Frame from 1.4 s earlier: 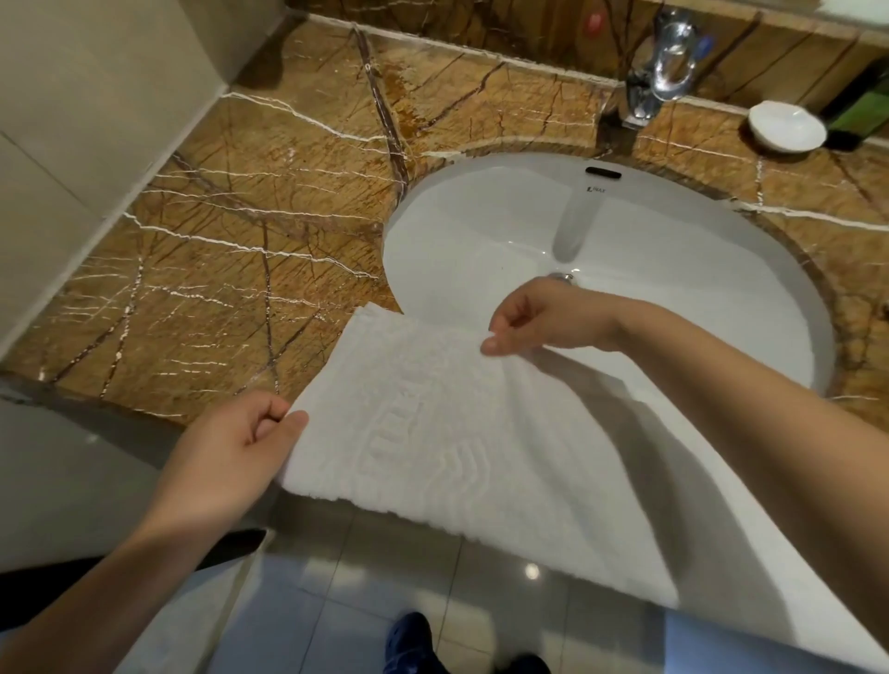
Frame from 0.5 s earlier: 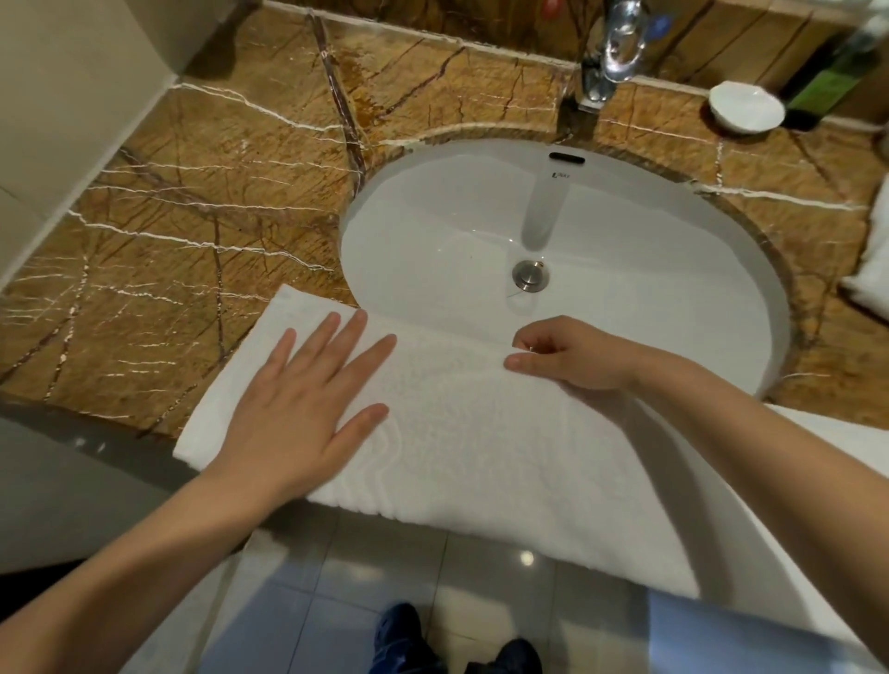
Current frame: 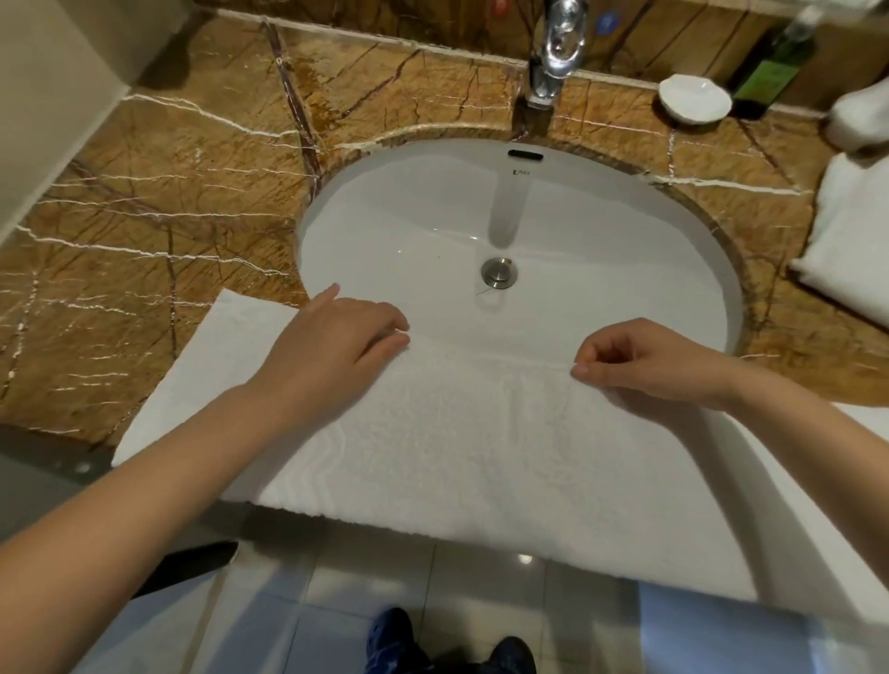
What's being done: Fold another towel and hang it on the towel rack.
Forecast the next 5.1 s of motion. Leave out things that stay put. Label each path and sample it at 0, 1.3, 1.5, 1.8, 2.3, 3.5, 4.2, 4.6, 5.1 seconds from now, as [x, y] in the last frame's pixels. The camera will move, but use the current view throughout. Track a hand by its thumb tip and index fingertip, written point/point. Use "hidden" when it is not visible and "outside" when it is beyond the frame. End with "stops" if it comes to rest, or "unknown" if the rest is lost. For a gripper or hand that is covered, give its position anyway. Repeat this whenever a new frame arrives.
white hand towel: [507, 456] [536, 456] [542, 458] [535, 456] [532, 454] [539, 465] [619, 468] [605, 464] [701, 418]
left hand: [405, 330]/[408, 333] [428, 404]/[432, 356] [451, 404]/[445, 350] [549, 462]/[535, 403] [607, 474]/[583, 408] [376, 418]/[350, 353] [485, 505]/[504, 536] [487, 507]/[503, 527] [494, 509]/[504, 482]
right hand: [570, 371]/[586, 386] [658, 450]/[651, 396] [657, 445]/[658, 386] [580, 468]/[592, 405] [817, 453]/[846, 397] [455, 440]/[454, 361] [518, 366]/[536, 377] [495, 388]/[523, 347] [669, 239]/[570, 229]

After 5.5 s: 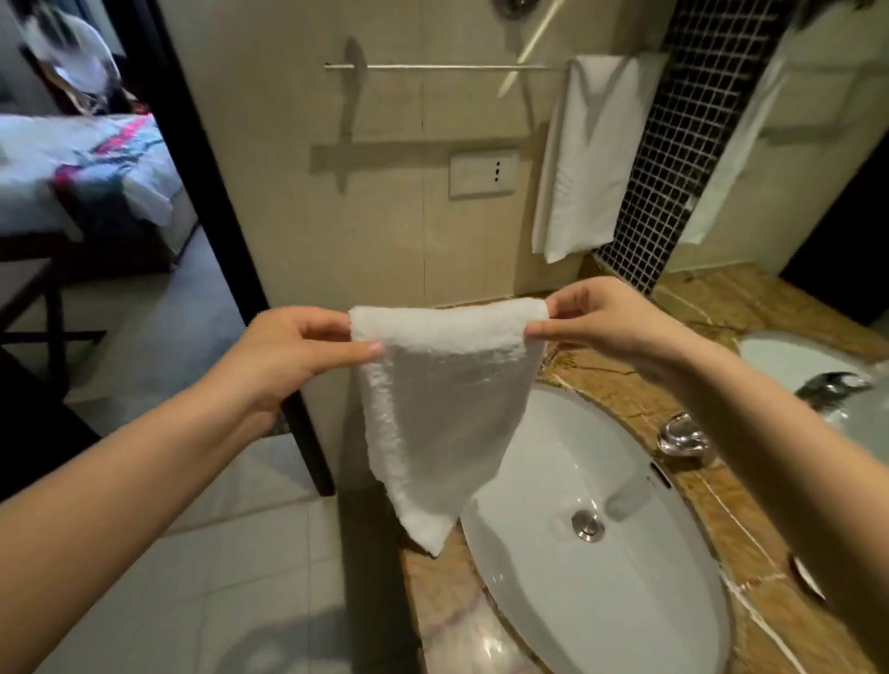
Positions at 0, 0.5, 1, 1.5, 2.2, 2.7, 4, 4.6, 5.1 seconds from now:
white hand towel: [444, 403] [443, 322] [384, 188] [369, 58] outside outside [413, 40] [418, 101] [417, 127]
left hand: [388, 349]/[379, 330] [359, 176]/[349, 164] [319, 16]/outside outside outside outside outside [382, 3]/[369, 2] [380, 46]/[366, 49]
right hand: [515, 334]/[524, 338] [543, 169]/[538, 184] [510, 68]/[517, 46] outside outside outside outside [474, 18]/[487, 27] [470, 58]/[481, 64]

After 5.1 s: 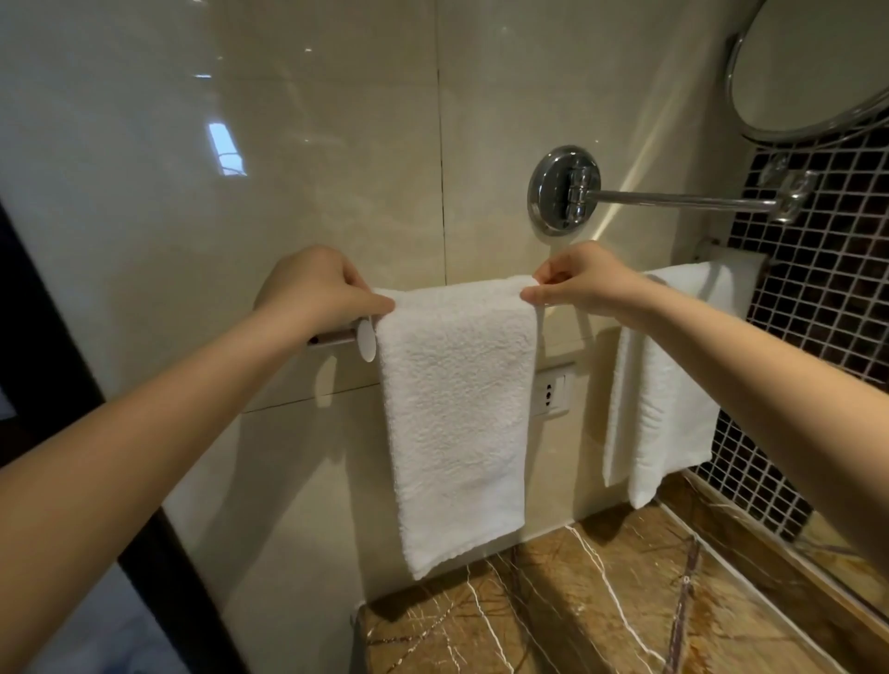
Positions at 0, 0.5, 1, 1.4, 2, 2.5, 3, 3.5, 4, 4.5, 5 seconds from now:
white hand towel: [458, 417] [454, 430] [452, 436] [456, 425] [455, 423] [459, 426] [456, 416] [456, 411] stops
left hand: [392, 299]/[372, 304] [422, 324]/[432, 299] [411, 330]/[413, 316] [380, 385]/[363, 388] [401, 375]/[384, 401] [403, 433]/[393, 469] [421, 493]/[419, 500] [424, 518]/[418, 514] [433, 559]/[424, 543] [435, 565]/[424, 561] [436, 555]/[423, 561]
right hand: [518, 294]/[534, 299] [493, 317]/[485, 294] [489, 319]/[464, 295] [545, 361]/[544, 356] [508, 341]/[503, 348] [514, 411]/[524, 442] [512, 474]/[503, 467] [506, 501]/[503, 500] [506, 533]/[503, 521] [502, 533]/[500, 524] [501, 527]/[499, 520]

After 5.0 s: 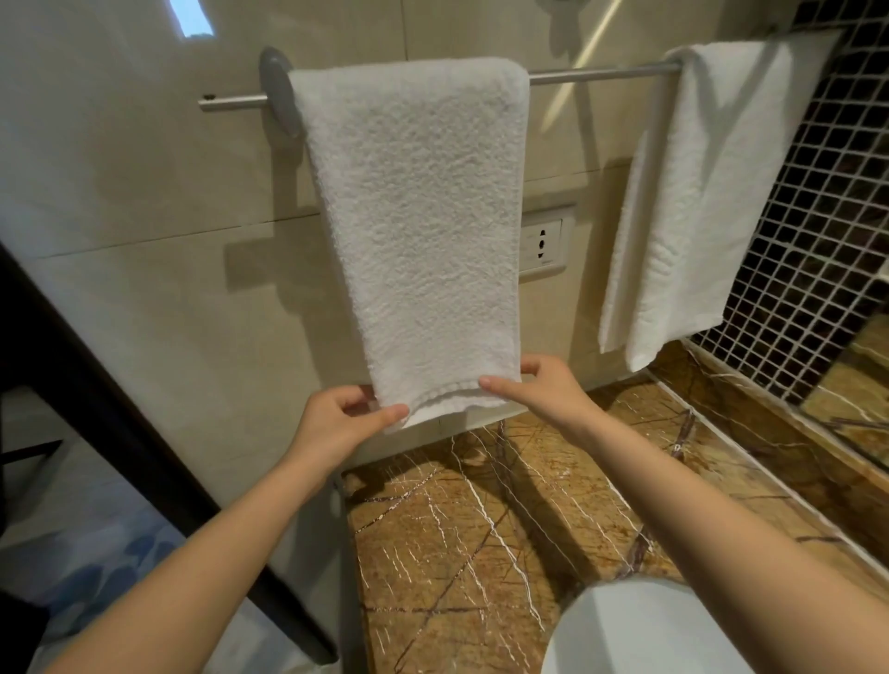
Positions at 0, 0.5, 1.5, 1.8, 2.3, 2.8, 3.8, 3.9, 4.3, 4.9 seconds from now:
white hand towel: [424, 239] [423, 238] [428, 232] [431, 238] [442, 249] [430, 243] [534, 219] [543, 219] [573, 216] [572, 221]
left hand: [405, 405]/[393, 412] [391, 400]/[378, 414] [383, 403]/[375, 393] [392, 412]/[383, 392] [330, 314]/[333, 258] [328, 115]/[345, 76] [482, 87]/[499, 52] [498, 86]/[514, 51] [537, 81]/[553, 47] [560, 71]/[546, 52]
right hand: [479, 378]/[478, 374] [480, 375]/[488, 392] [479, 382]/[479, 373] [440, 396]/[442, 401] [367, 401]/[378, 403] [372, 402]/[392, 405] [471, 377]/[478, 383] [480, 374]/[484, 379] [511, 364]/[516, 372] [583, 332]/[601, 333]

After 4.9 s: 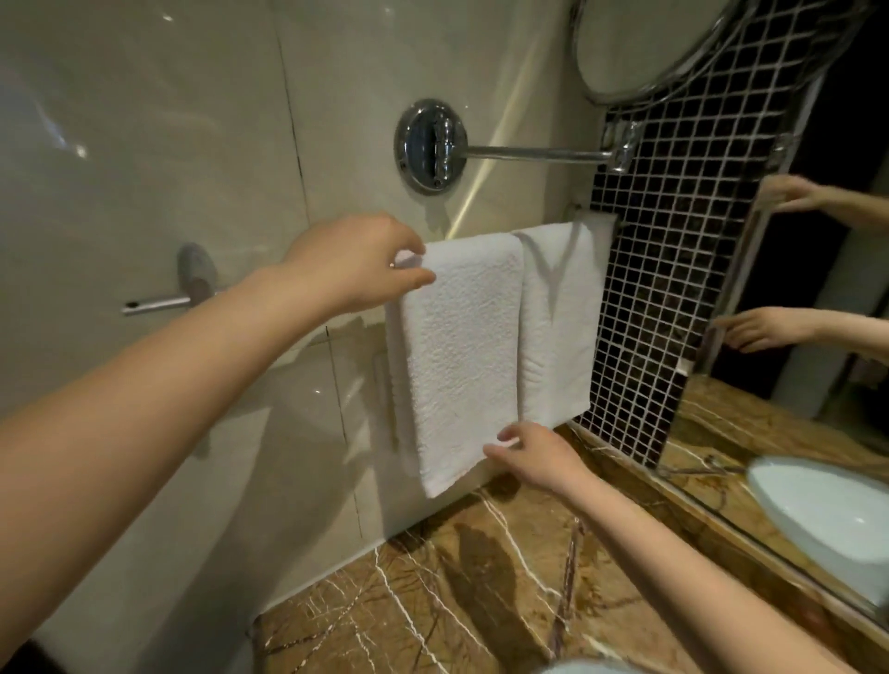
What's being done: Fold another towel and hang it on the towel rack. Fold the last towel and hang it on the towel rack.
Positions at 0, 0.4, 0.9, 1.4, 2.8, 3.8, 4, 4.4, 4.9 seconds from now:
left hand: [433, 269]/[423, 247] [406, 122]/[381, 95] [629, 239]/[542, 174] outside unknown
right hand: [480, 445]/[496, 439] [526, 133]/[558, 85] [738, 266]/[756, 187] outside unknown

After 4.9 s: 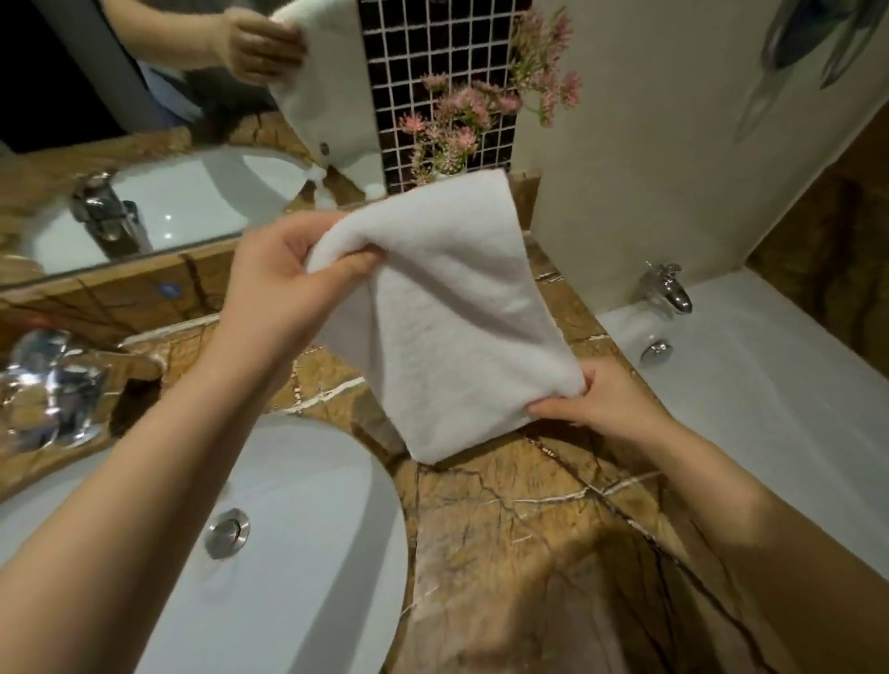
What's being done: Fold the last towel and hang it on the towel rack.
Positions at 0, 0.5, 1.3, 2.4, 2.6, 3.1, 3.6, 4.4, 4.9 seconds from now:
white hand towel: [451, 320] [421, 492] outside outside outside outside outside outside outside
left hand: [379, 245]/[385, 222] [213, 555]/[200, 520] outside outside outside outside outside outside outside
right hand: [525, 416]/[531, 397] [515, 465]/[534, 451] outside/[531, 607] outside outside outside outside outside outside

